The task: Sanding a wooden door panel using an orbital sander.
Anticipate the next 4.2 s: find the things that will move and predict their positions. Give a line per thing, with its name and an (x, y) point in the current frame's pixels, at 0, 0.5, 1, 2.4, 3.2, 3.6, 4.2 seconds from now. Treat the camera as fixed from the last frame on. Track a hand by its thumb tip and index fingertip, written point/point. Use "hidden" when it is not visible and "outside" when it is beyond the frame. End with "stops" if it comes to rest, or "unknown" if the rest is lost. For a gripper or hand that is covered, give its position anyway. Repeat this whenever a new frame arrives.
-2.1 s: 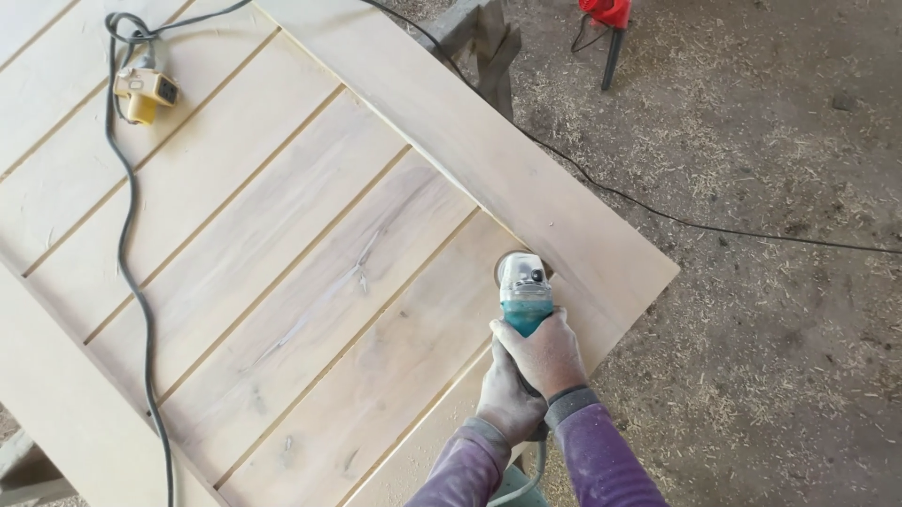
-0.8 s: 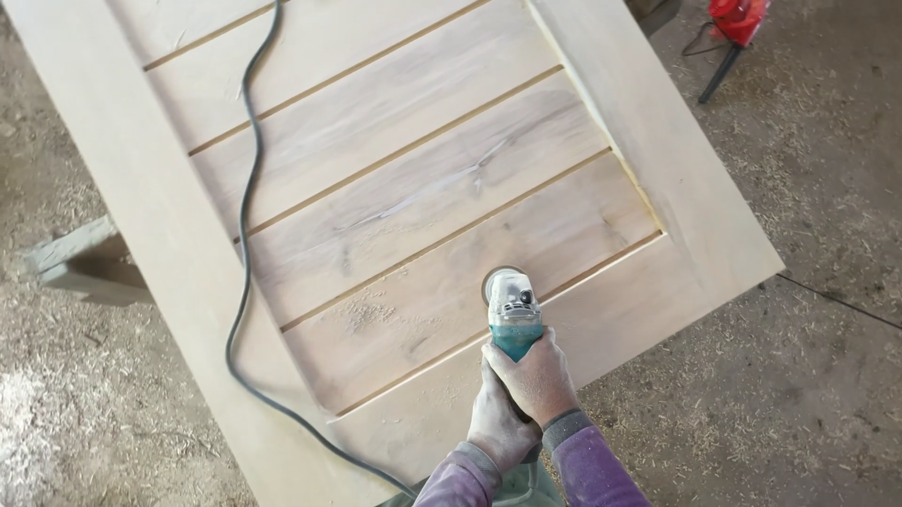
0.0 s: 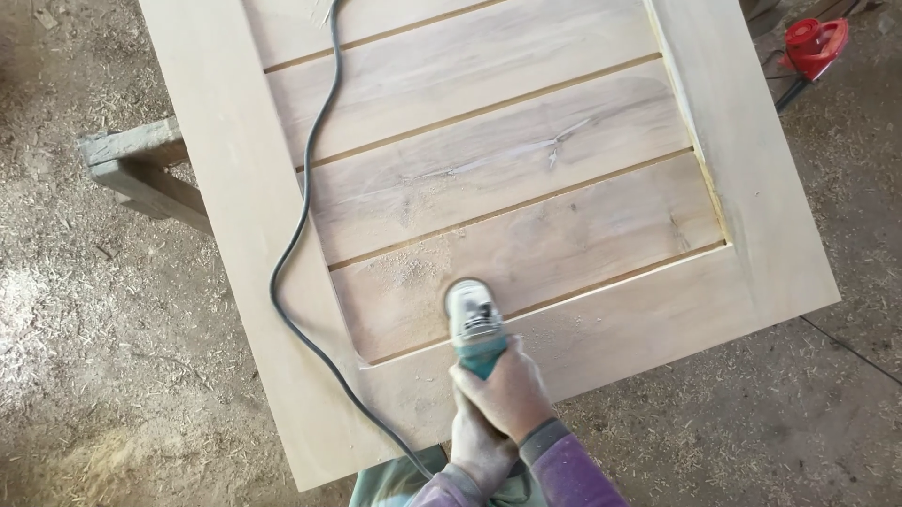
teal and silver electric sander: (478, 335) (556, 319) (680, 267) (458, 327) (691, 266) (709, 232) (539, 259)
left hand: (535, 421)/(474, 368) (613, 387)/(573, 360) (737, 353)/(650, 288) (532, 393)/(478, 362) (738, 322)/(702, 311) (747, 321)/(675, 260) (596, 337)/(532, 296)
right hand: (456, 369)/(493, 348) (539, 351)/(575, 332) (651, 289)/(683, 285) (449, 364)/(482, 336) (665, 291)/(698, 281) (674, 251)/(695, 250) (517, 289)/(556, 275)

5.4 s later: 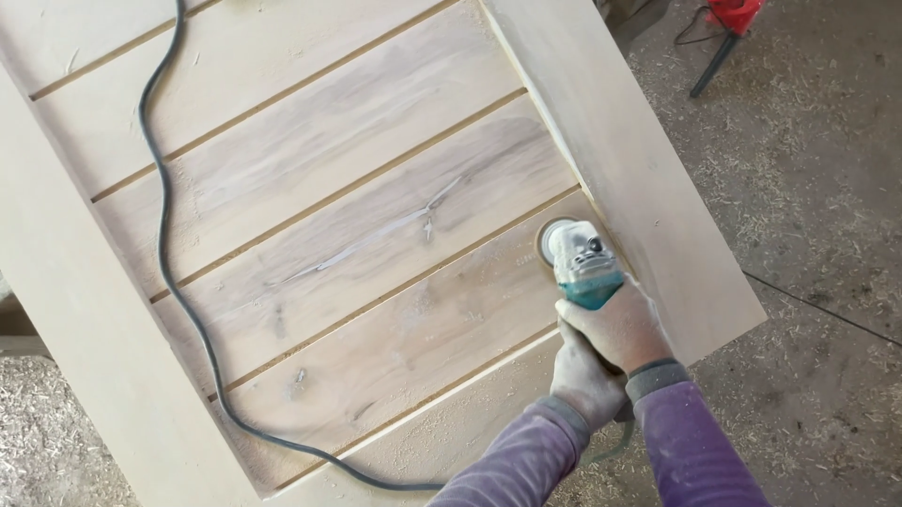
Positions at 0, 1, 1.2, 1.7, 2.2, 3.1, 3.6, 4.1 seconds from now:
teal and silver electric sander: (586, 273) (418, 353) (459, 327) (577, 274) (365, 369) (531, 336) (371, 429) (592, 314)
left hand: (655, 366)/(571, 306) (513, 411)/(460, 391) (543, 385)/(501, 361) (632, 374)/(548, 303) (438, 438)/(382, 400) (557, 450)/(488, 362) (517, 479)/(504, 452) (623, 427)/(556, 350)
right hand: (560, 307)/(586, 285) (414, 397)/(450, 353) (452, 369)/(487, 336) (547, 300)/(578, 282) (349, 411)/(394, 377) (501, 357)/(530, 349) (368, 467)/(403, 429) (565, 337)/(596, 325)

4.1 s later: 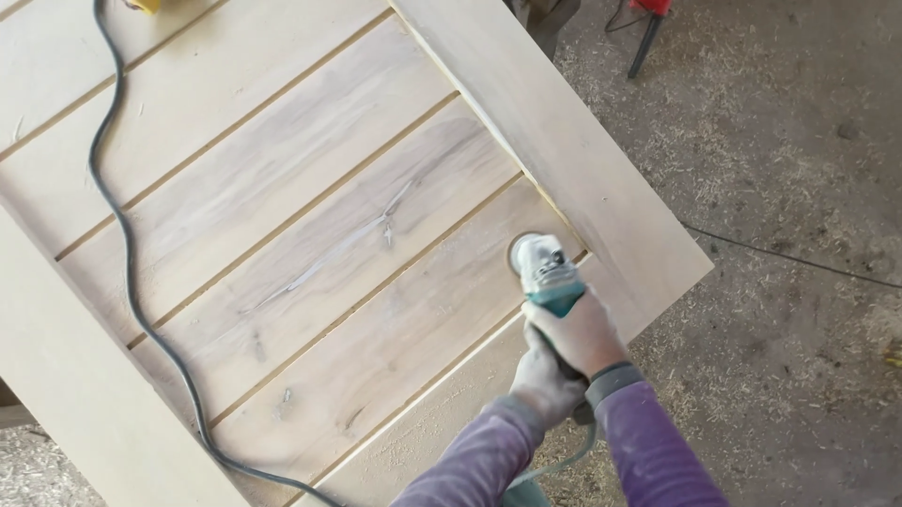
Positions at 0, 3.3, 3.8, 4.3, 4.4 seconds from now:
teal and silver electric sander: (551, 283) hidden hidden outside outside
dark gray power cord: (135, 303) hidden hidden (178, 388) (153, 462)

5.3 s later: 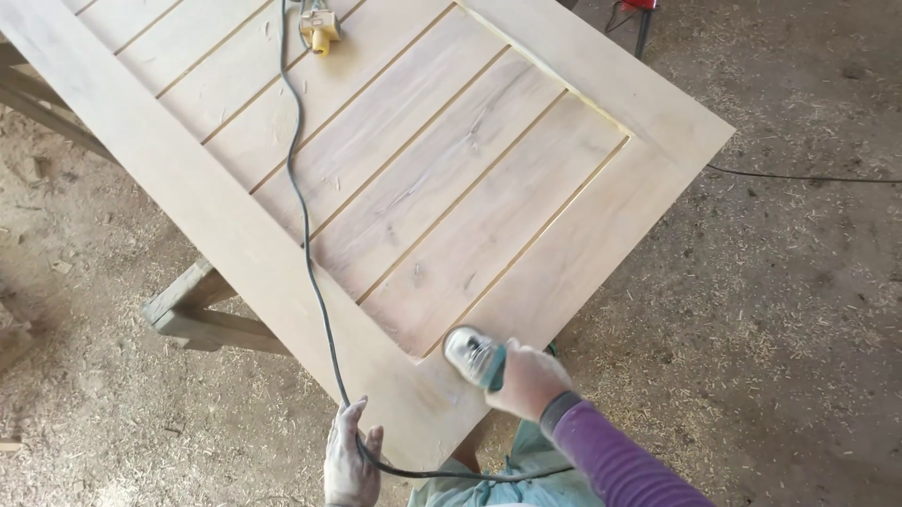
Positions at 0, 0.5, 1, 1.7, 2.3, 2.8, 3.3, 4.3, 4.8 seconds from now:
teal and silver electric sander: (482, 362) (578, 261) (657, 171) (568, 251) (454, 395) (521, 340) (622, 233) (566, 261) (451, 382)
dark gray power cord: (323, 310) (371, 258) (366, 242) (384, 273) (327, 301) (359, 288) (395, 243) (365, 291) (299, 330)
left hand: (380, 425)/(362, 403) (494, 382)/(469, 354) (509, 355)/(483, 331) (459, 393)/(435, 367) (387, 416)/(361, 391) (454, 408)/(430, 381) (527, 367)/(502, 339) (432, 410)/(407, 387) (350, 444)/(327, 422)
right hand: (495, 387)/(513, 360) (580, 291)/(603, 268) (646, 195)/(661, 184) (564, 276)/(588, 259) (475, 418)/(489, 378) (534, 365)/(549, 339) (621, 259)/(645, 241) (560, 287)/(586, 269) (464, 409)/(481, 378)

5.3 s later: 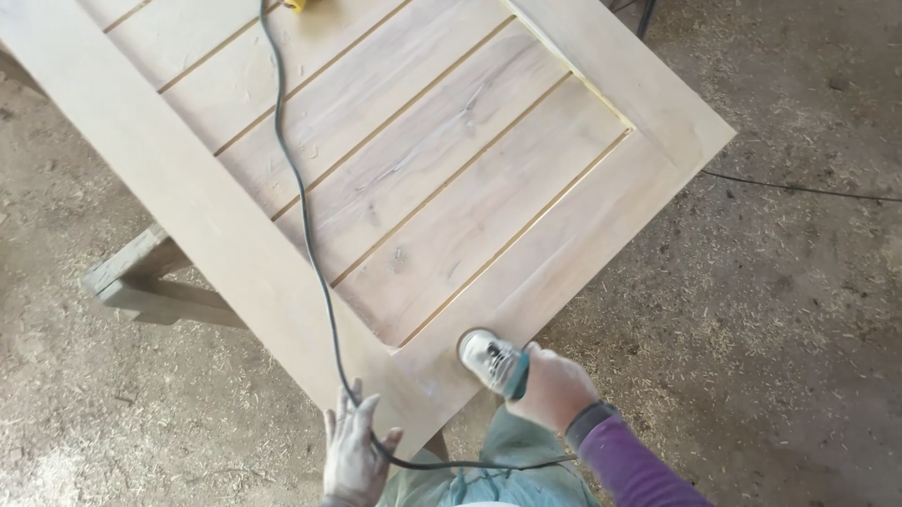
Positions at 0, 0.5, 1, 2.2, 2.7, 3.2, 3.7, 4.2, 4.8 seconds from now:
teal and silver electric sander: (499, 366) (606, 262) (692, 172) (471, 418) (587, 314) (704, 181) (647, 236) (549, 342) (464, 430)
dark gray power cord: (326, 289) (388, 233) (369, 232) (306, 322) (374, 279) (400, 217) (405, 241) (344, 329) (322, 360)
left hand: (398, 425)/(372, 393) (503, 374)/(482, 332) (491, 363)/(462, 328) (373, 456)/(351, 434) (493, 405)/(470, 373) (552, 334)/(526, 309) (506, 369)/(478, 340) (420, 451)/(384, 417) (396, 479)/(360, 452)
right hand: (509, 399)/(527, 363) (605, 290)/(631, 268) (675, 197)/(688, 183) (495, 448)/(504, 398) (594, 342)/(615, 312) (686, 204)/(703, 195) (634, 260)/(661, 245) (546, 377)/(576, 349) (485, 460)/(497, 420)

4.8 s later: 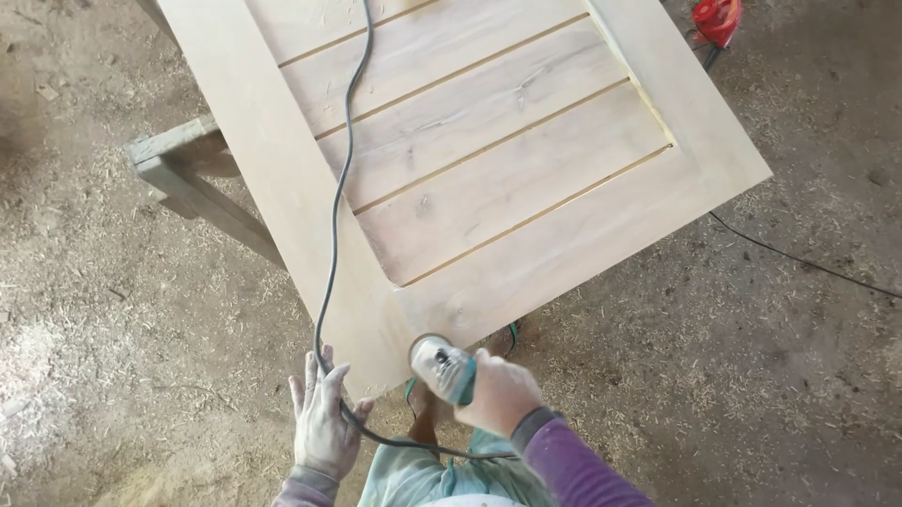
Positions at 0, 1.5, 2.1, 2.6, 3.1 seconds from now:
teal and silver electric sander: (447, 372) (523, 298) (418, 334) (612, 262) (449, 335)
dark gray power cord: (333, 270) (360, 263) (342, 259) (369, 261) (344, 251)
left hand: (373, 397)/(345, 365) (408, 370)/(381, 346) (376, 376)/(350, 354) (412, 368)/(386, 340) (361, 356)/(347, 333)
right hand: (460, 404)/(480, 372) (517, 330)/(548, 304) (427, 359)/(455, 327) (584, 288)/(609, 282) (447, 366)/(482, 339)

